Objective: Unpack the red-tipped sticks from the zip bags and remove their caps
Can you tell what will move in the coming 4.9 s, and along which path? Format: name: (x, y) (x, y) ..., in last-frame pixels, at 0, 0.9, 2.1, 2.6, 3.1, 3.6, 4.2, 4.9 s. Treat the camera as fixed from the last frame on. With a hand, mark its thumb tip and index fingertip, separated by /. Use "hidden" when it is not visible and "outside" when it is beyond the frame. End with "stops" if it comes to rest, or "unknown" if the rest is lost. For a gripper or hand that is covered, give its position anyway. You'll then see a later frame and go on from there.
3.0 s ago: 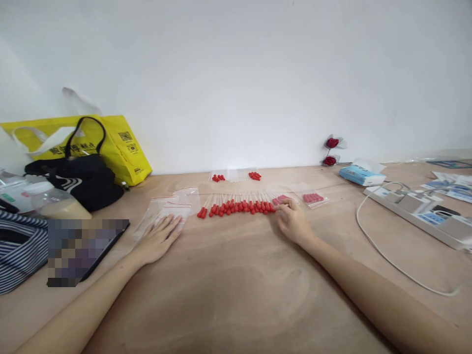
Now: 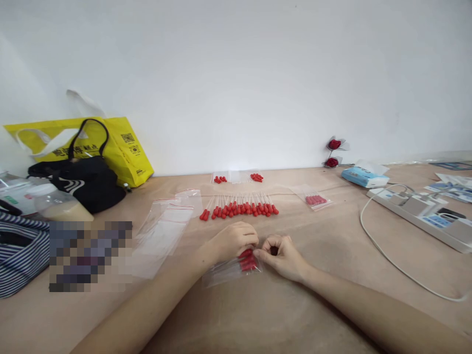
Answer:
clear zip bag: (233, 265) (233, 267) (237, 263) (241, 255) stops
bunch of red-tipped sticks: hidden hidden hidden hidden (251, 245) (258, 243) (268, 246) (282, 239)
left hand: (257, 245)/(256, 250) (254, 242)/(250, 249) (249, 245)/(256, 247) (243, 270)/(249, 243) (242, 266)/(248, 240) (242, 267)/(248, 241) (243, 266)/(247, 244) (243, 266)/(247, 245)
right hand: (256, 251)/(264, 261) (259, 247)/(263, 254) (262, 248)/(266, 255) (266, 245)/(255, 247) (251, 252)/(256, 245) (258, 249)/(258, 246) (273, 253)/(271, 249) (285, 246)/(282, 241)

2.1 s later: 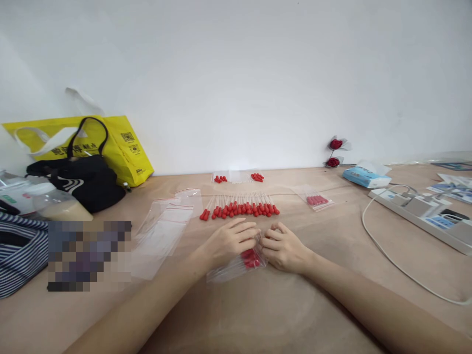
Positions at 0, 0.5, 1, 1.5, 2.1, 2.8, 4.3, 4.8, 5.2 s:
clear zip bag: (237, 264) (242, 256) stops
bunch of red-tipped sticks: hidden hidden (252, 246) (259, 244) (269, 247) (283, 240) (284, 208) stops
left hand: (250, 246)/(256, 248) (243, 270)/(250, 244) (243, 267)/(249, 241) (243, 268)/(249, 241) stops
right hand: (263, 249)/(267, 256) (266, 245)/(256, 248) (252, 253)/(257, 245) (259, 250)/(259, 247) (274, 254)/(272, 249) (286, 247)/(283, 242) (288, 200)/(287, 206) (265, 257)/(265, 256) (258, 275)/(248, 261)

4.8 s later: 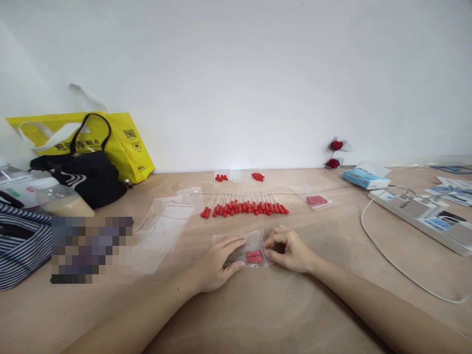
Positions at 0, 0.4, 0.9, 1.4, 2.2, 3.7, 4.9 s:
clear zip bag: (243, 250) (243, 251) (243, 251) (243, 251) (243, 251) (243, 251) (224, 241)
bunch of red-tipped sticks: (251, 257) (252, 257) (255, 253) (262, 245) (273, 213) (209, 208) (211, 209)
left hand: (244, 264)/(248, 244) (244, 261)/(249, 242) (243, 262)/(247, 243) (244, 262)/(246, 242) (245, 234)/(247, 228) (220, 198)/(215, 199) (224, 228)/(217, 233)
right hand: (265, 254)/(264, 254) (257, 271)/(248, 258) (260, 264)/(259, 256) (261, 252)/(257, 250) (278, 219)/(275, 214) (271, 238)/(264, 235) (266, 251)/(259, 238)

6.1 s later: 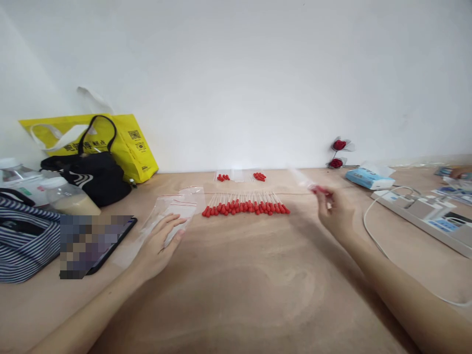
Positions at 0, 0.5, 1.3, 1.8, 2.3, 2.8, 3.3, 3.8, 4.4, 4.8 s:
clear zip bag: (310, 184) (235, 259) (239, 267) (239, 268) (239, 266) (238, 266) (239, 265) (239, 264) (239, 265) (252, 250)
left hand: (182, 231)/(186, 222) (243, 248)/(246, 232) (257, 239)/(264, 239) (259, 238)/(262, 246) (255, 237)/(259, 245) (257, 237)/(262, 245) (257, 240)/(259, 245) (258, 241)/(259, 247) (259, 244)/(254, 251) (243, 251)/(247, 229)
right hand: (319, 196)/(319, 189) (254, 259)/(245, 251) (263, 253)/(272, 257) (263, 254)/(274, 257) (269, 249)/(266, 252) (268, 252)/(269, 257) (267, 252)/(270, 258) (267, 247)/(268, 252) (266, 244)/(270, 253) (275, 246)/(273, 248)

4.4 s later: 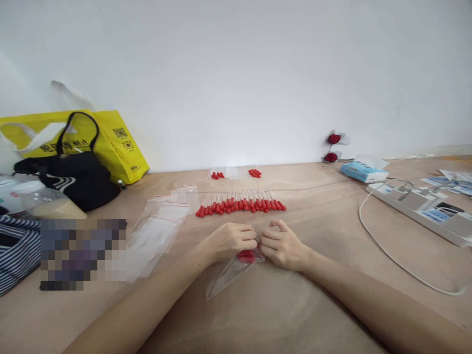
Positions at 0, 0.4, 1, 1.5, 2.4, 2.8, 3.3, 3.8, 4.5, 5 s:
clear zip bag: (233, 269) (247, 252) (244, 247) (244, 247) (246, 247) (244, 250) (246, 251) (245, 248) (240, 250) (240, 250)
bunch of red-tipped sticks: hidden hidden (250, 244) (251, 243) (262, 239) (262, 246) (268, 244) (277, 231) (264, 218) (201, 209)
left hand: (255, 244)/(250, 251) (239, 252)/(243, 229) (233, 249)/(240, 233) (233, 249)/(239, 234) (233, 248)/(242, 236) (233, 248)/(241, 237) (234, 249)/(241, 238) (230, 246)/(237, 236) (234, 224)/(242, 226) (211, 199)/(206, 198)
right hand: (262, 244)/(267, 253) (272, 245)/(270, 247) (257, 262)/(258, 245) (256, 255)/(255, 245) (262, 247)/(265, 237) (257, 256)/(253, 243) (270, 251)/(260, 247) (276, 240)/(269, 231) (265, 223)/(264, 216) (267, 238)/(262, 225)

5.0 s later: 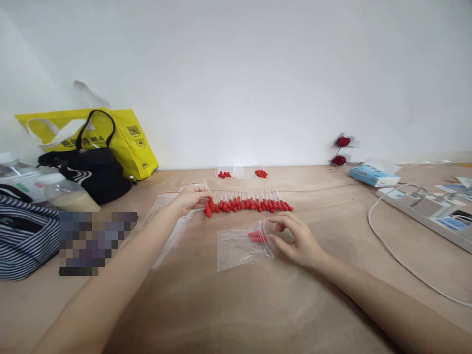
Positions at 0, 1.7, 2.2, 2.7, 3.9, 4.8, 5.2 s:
bunch of red-tipped sticks: (253, 237) (253, 237) (253, 237) (255, 235) (282, 243) (303, 200) (292, 203)
right hand: (273, 236)/(268, 223) (279, 233)/(276, 226) (279, 235)/(275, 232) (267, 243)/(260, 237) (287, 252)/(285, 246) (302, 201)/(302, 203) (290, 202)/(290, 203)

